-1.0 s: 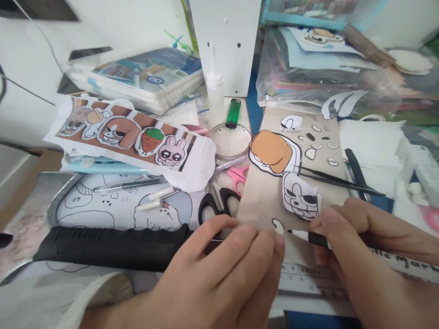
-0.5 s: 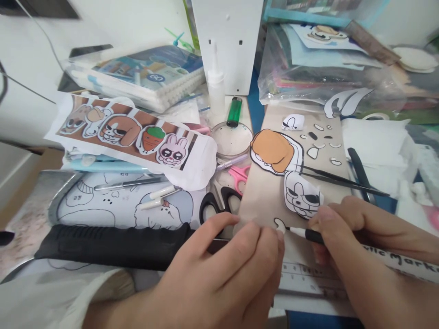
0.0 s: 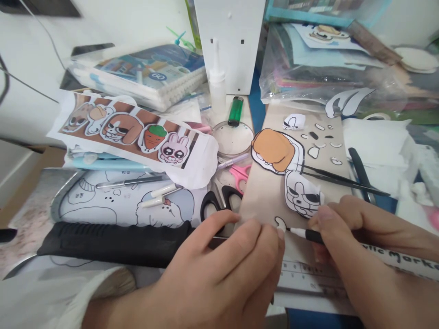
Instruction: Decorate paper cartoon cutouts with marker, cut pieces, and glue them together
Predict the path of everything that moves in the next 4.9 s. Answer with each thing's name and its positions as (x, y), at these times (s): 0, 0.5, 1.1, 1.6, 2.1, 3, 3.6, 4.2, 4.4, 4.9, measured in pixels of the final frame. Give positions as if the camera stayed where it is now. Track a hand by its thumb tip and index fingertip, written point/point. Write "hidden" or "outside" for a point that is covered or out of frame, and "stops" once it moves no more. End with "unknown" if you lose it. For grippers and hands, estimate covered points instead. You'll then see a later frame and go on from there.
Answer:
white acrylic marker with black grip: (371, 252) (372, 253) (376, 254) (372, 254) (369, 254) (382, 253) (383, 268) (389, 268) (383, 269) (379, 267)
small curved white paper cutout: (281, 224) (281, 224) (280, 224) (280, 224) (280, 224) (280, 224) (281, 229) (281, 229) (281, 229) (277, 237)
left hand: (272, 271)/(279, 249) (271, 270)/(278, 249) (265, 269)/(279, 247) (268, 273)/(278, 254) (268, 274)/(276, 257) (265, 271)/(278, 251) (257, 257)/(272, 237) (262, 258)/(266, 233) (263, 260)/(265, 235) (264, 258)/(269, 238)

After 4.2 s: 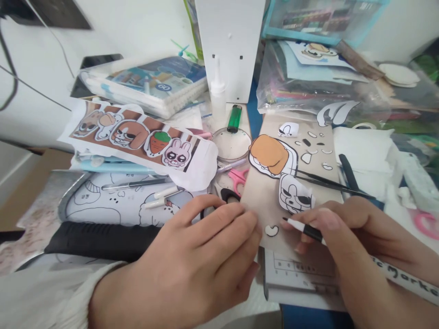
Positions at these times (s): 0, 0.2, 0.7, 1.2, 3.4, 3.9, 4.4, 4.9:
white acrylic marker with black grip: (366, 260) (361, 261) (358, 259) (366, 263) hidden hidden (353, 256) (360, 254)
left hand: (257, 254)/(262, 232) (258, 257)/(260, 234) (259, 255)/(264, 237) (261, 261)/(272, 248) (269, 278)/(276, 255) (266, 270)/(271, 252) (267, 268)/(272, 253) (264, 268)/(275, 250)
right hand: (313, 211)/(309, 237) (305, 211)/(309, 247) (306, 214)/(305, 243) (323, 205)/(332, 243) unknown

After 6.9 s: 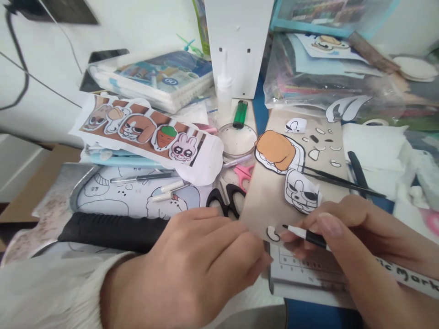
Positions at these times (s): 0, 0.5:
white acrylic marker with black grip: (367, 261) (361, 253)
left hand: (259, 254)/(248, 267) (259, 256)/(274, 246)
right hand: (306, 219)/(308, 237) (302, 212)/(323, 257)

